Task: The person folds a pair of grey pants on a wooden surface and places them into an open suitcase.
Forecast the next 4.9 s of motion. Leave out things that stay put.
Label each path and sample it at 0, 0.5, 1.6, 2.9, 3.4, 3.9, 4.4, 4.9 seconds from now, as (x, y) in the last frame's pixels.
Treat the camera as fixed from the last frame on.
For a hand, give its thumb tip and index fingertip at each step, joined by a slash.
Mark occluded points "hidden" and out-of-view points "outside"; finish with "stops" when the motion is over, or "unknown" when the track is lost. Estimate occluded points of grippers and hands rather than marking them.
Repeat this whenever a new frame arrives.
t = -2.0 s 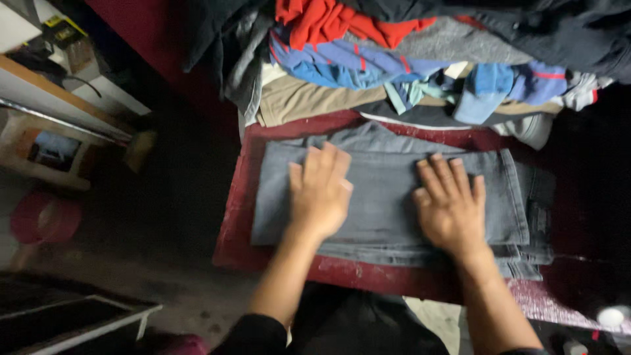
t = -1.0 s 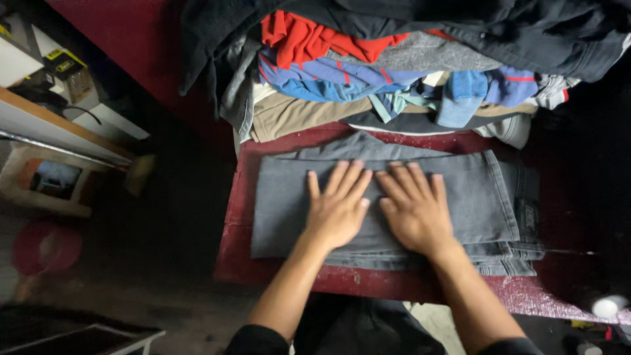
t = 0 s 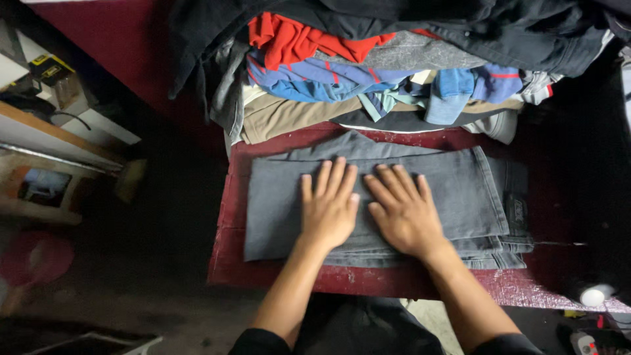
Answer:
left hand: (356, 196)/(351, 164) (358, 195)/(355, 163) (303, 171)/(293, 143) (354, 226)/(354, 191) (379, 227)/(380, 191) (381, 221)/(383, 189) (370, 207)/(374, 181) (314, 154)/(299, 142)
right hand: (377, 210)/(379, 178) (389, 210)/(392, 178) (425, 184)/(426, 155) (397, 202)/(400, 171) (396, 201)/(400, 170) (395, 203)/(400, 171) (395, 201)/(399, 170) (395, 198)/(405, 167)

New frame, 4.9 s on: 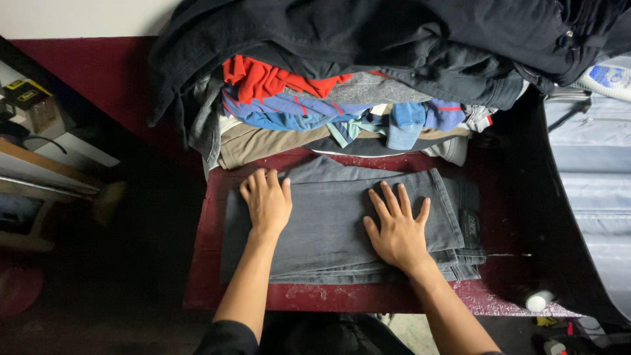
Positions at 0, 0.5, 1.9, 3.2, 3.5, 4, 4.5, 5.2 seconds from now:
left hand: (289, 181)/(274, 170) (292, 178)/(287, 169) (337, 190)/(329, 164) (323, 216)/(319, 190) (359, 237)/(356, 205) (361, 242)/(361, 214) (358, 233)/(355, 200) (325, 193)/(316, 166)
right hand: (366, 220)/(372, 190) (370, 200)/(378, 175) (370, 200)/(376, 175) (375, 196)/(377, 174) (375, 196)/(378, 173) (376, 195)/(378, 172) stops

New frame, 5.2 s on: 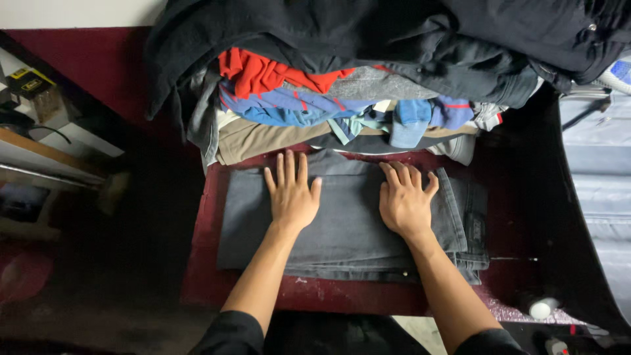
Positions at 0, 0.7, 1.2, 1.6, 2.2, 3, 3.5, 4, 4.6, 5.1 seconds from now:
left hand: (328, 183)/(319, 155) (380, 226)/(381, 192) (376, 217)/(376, 187) (383, 223)/(380, 191) (351, 217)/(333, 182) (401, 243)/(389, 200) (274, 191)/(255, 166) (268, 188)/(252, 163) (257, 189)/(230, 166) (239, 217)/(222, 208)
right hand: (384, 185)/(385, 162) (383, 184)/(384, 163) (387, 188)/(386, 165) (391, 187)/(390, 164) (393, 188)/(392, 166) (395, 189)/(395, 167) (388, 192)/(401, 168) (410, 205)/(415, 180) (389, 211)/(394, 183) (401, 211)/(412, 185)

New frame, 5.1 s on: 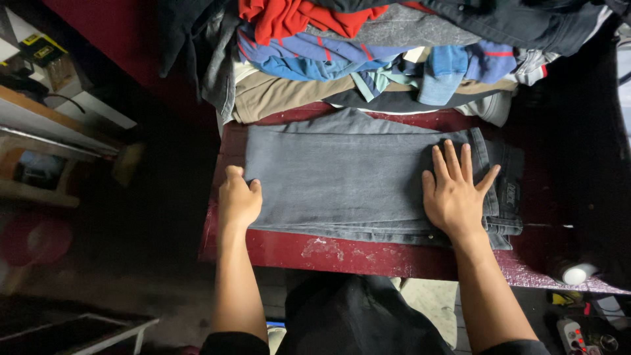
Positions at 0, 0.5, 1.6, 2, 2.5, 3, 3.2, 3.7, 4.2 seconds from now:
grey denim pants: (380, 179) (411, 184) (453, 180) (453, 185) (378, 191) (384, 189) stops
left hand: (256, 177)/(239, 168) (382, 178)/(379, 169) (402, 170)/(381, 165) (412, 169)/(394, 160) (329, 172)/(315, 163) (340, 171)/(308, 157) (333, 164)/(312, 155) (363, 166)/(369, 147) (371, 172)/(356, 133)
right hand: (425, 173)/(438, 146) (391, 162)/(357, 165) (510, 177)/(516, 166) (499, 179)/(513, 168) (422, 190)/(434, 183) (440, 186)/(451, 179) (444, 186)/(454, 181) (377, 184)/(380, 153) (426, 172)/(452, 142)

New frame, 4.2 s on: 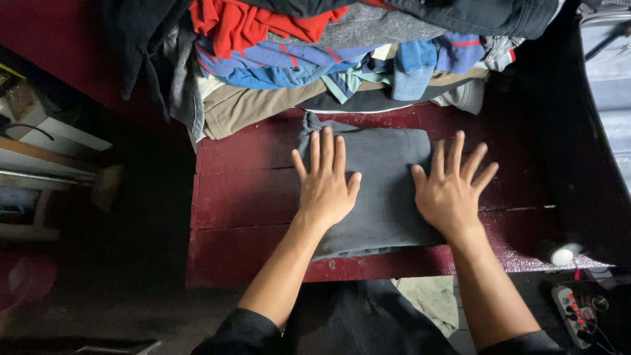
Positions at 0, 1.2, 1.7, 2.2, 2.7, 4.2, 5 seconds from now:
left hand: (357, 175)/(339, 138) (327, 200)/(305, 164) (353, 179)/(338, 146) (348, 177)/(335, 146) (348, 178)/(335, 145) (350, 197)/(328, 162) (325, 173)/(305, 157)
right hand: (413, 171)/(436, 139) (370, 182)/(374, 151) (384, 206)/(380, 169) (368, 184)/(364, 152) (361, 186)/(354, 155) (386, 192)/(410, 155) (416, 164)/(433, 138)

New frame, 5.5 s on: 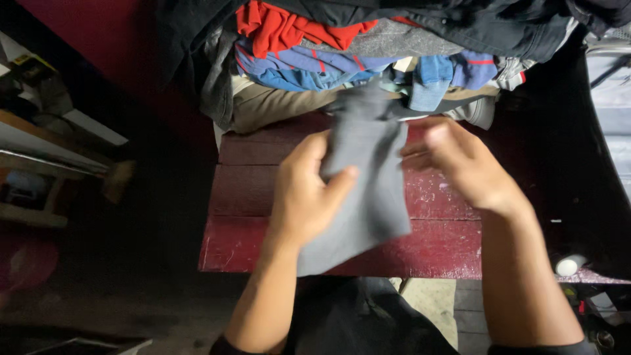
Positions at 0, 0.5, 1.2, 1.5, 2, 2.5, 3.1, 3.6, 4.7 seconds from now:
grey denim pants: (360, 182) (397, 192) (377, 191) (376, 191) (380, 197) (380, 200) (382, 196) (376, 189) (375, 190)
left hand: (352, 169)/(341, 138) (404, 226)/(398, 199) (327, 181)/(314, 182) (331, 180)/(321, 180) (331, 182)/(317, 197) (329, 182)/(314, 192) (348, 133)/(331, 141) (331, 159)/(318, 171) (365, 205)/(354, 172)
right hand: (419, 139)/(431, 125) (445, 200)/(450, 186) (409, 193)/(438, 183) (420, 193)/(435, 194) (434, 201)/(439, 205) (427, 200)/(438, 198) (430, 181)/(439, 191) (418, 198)/(433, 207) (395, 218)/(403, 185)

